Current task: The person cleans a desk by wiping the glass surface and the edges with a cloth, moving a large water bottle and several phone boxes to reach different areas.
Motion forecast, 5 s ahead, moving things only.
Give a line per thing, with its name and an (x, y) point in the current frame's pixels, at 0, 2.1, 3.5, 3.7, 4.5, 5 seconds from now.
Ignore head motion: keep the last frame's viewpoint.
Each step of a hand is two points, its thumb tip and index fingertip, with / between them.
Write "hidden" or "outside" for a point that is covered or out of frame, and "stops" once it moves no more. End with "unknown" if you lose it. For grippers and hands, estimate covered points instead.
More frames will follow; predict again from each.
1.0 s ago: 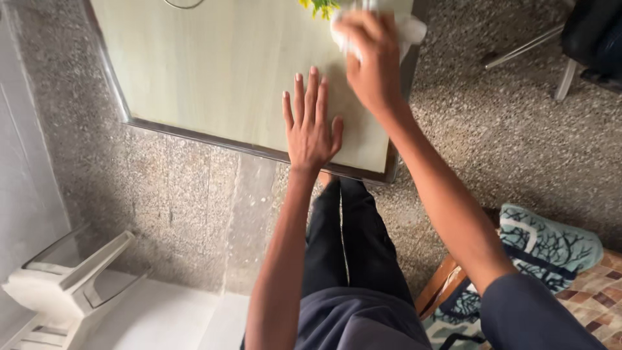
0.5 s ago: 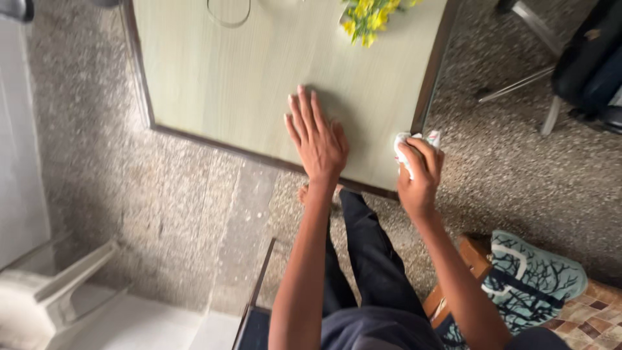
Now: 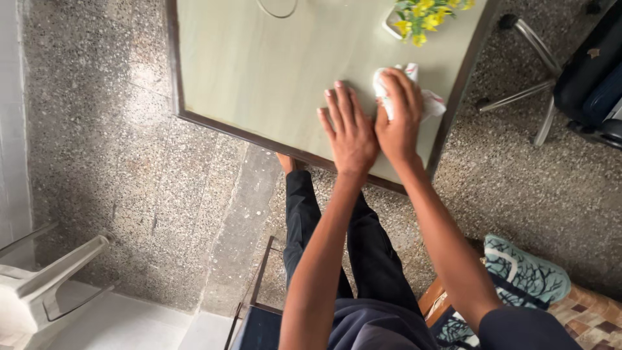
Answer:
white cloth: (406, 93) hidden (457, 120) (388, 94) (211, 20) (237, 127)
left hand: (370, 115)/(347, 89) (136, 124)/(157, 108) (348, 117)/(332, 79) (279, 103)/(247, 82) (176, 91)/(153, 72) (172, 73)/(169, 43)

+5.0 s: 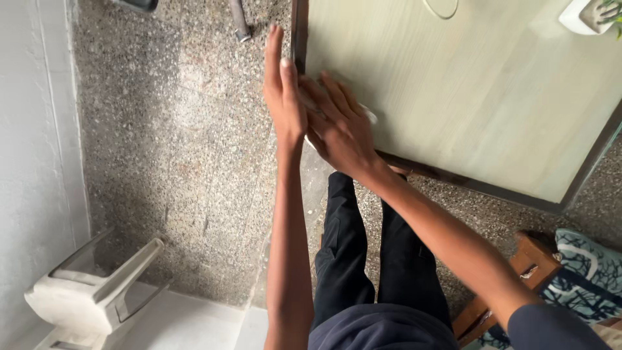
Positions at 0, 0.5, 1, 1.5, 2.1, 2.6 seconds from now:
white cloth: (342, 122) (324, 13) (431, 131) (381, 126) (395, 96) (389, 112)
left hand: (285, 61)/(275, 28) (283, 71)/(268, 40) (351, 115)/(322, 73) (357, 122)/(336, 76) (335, 124)/(322, 81) (358, 130)/(338, 88)
right hand: (299, 121)/(294, 91) (295, 6)/outside (417, 134)/(429, 107) (348, 124)/(351, 99) (373, 95)/(388, 64) (371, 123)/(364, 102)

